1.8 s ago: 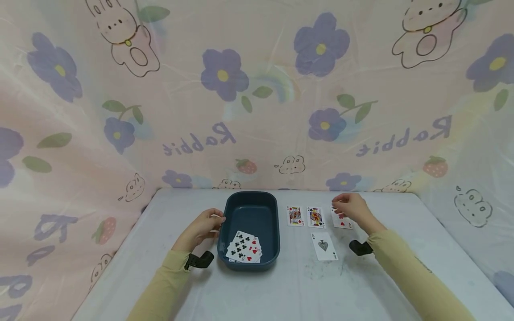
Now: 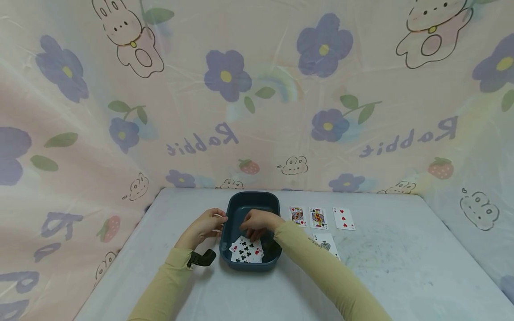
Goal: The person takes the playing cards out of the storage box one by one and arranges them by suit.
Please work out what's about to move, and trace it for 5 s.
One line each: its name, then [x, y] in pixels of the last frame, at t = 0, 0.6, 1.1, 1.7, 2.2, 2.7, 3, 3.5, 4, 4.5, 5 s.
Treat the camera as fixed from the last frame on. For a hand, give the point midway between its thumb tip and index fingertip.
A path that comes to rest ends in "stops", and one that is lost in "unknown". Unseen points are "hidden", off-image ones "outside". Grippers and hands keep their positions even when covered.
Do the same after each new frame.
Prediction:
eight of clubs card: [244, 250] [247, 248] [250, 234] [285, 216] [319, 212] [363, 202] [371, 213] [371, 218] stops
right hand: [242, 231] [242, 237] [253, 223] [297, 209] [338, 217] [377, 215] [387, 225] [388, 229] stops

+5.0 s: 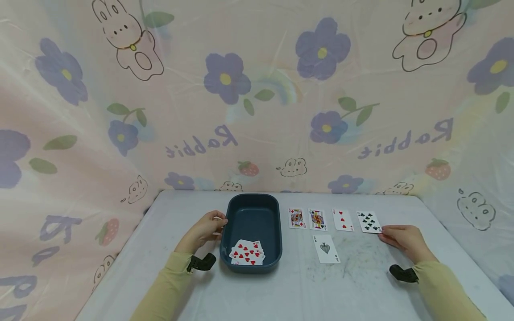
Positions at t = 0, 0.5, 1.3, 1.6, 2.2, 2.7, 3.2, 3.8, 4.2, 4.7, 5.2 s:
ten of hearts card: [247, 254] [247, 254] [247, 254] [247, 254] [247, 254] [247, 254] [246, 255] [245, 254] [244, 234] [247, 221] [254, 209]
right hand: [389, 232] [389, 231] [311, 202] [279, 202] [251, 217] [244, 230] [245, 238] [248, 245] [252, 230] [256, 221] [263, 209]

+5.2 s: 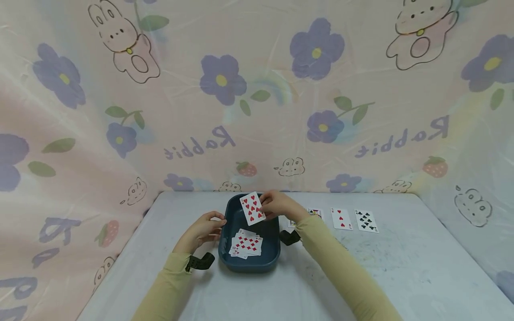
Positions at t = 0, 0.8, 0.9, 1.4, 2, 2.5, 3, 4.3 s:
ten of hearts card: [252, 209] [301, 222] [308, 225] [340, 238] [351, 246] [351, 247] [352, 247] hidden
right hand: [261, 209] [311, 222] [317, 226] [352, 240] [363, 248] [363, 248] [363, 248] [273, 219]

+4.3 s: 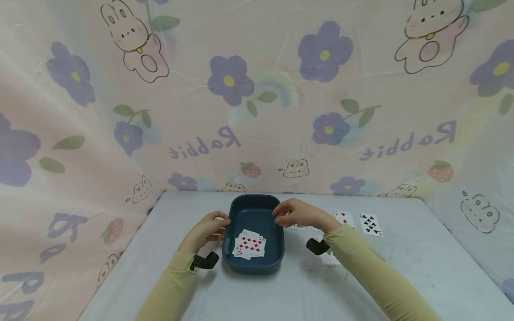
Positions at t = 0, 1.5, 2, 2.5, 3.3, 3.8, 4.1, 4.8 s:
ten of diamonds card: [251, 245] [251, 253] [252, 253] [254, 256] [251, 240] [261, 227] [279, 230] [309, 248]
right hand: [277, 220] [245, 245] [248, 246] [250, 246] [255, 232] [267, 219] [287, 222] [318, 241]

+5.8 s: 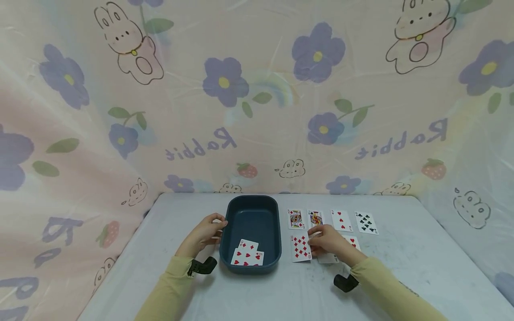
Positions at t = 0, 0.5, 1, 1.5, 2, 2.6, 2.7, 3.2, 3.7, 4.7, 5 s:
nine of diamonds card: [247, 247] [247, 247] [247, 247] [247, 247] [247, 247] [247, 247] [247, 247] [249, 247] [249, 241] [258, 218] [266, 211]
right hand: [311, 241] [310, 240] [312, 235] [295, 209] [254, 216] [238, 231] [239, 233] [241, 237] [244, 239] [264, 212] [277, 210]

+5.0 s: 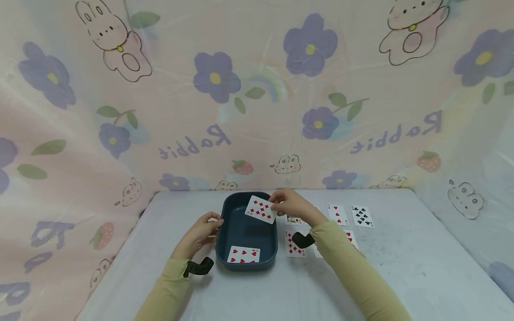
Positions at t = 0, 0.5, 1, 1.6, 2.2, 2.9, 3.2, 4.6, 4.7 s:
nine of diamonds card: [261, 210] [284, 212] [300, 233] [306, 274] [303, 280] stops
right hand: [272, 207] [293, 215] [310, 237] [315, 276] [311, 278] [310, 277] [311, 277] [240, 232] [238, 235]

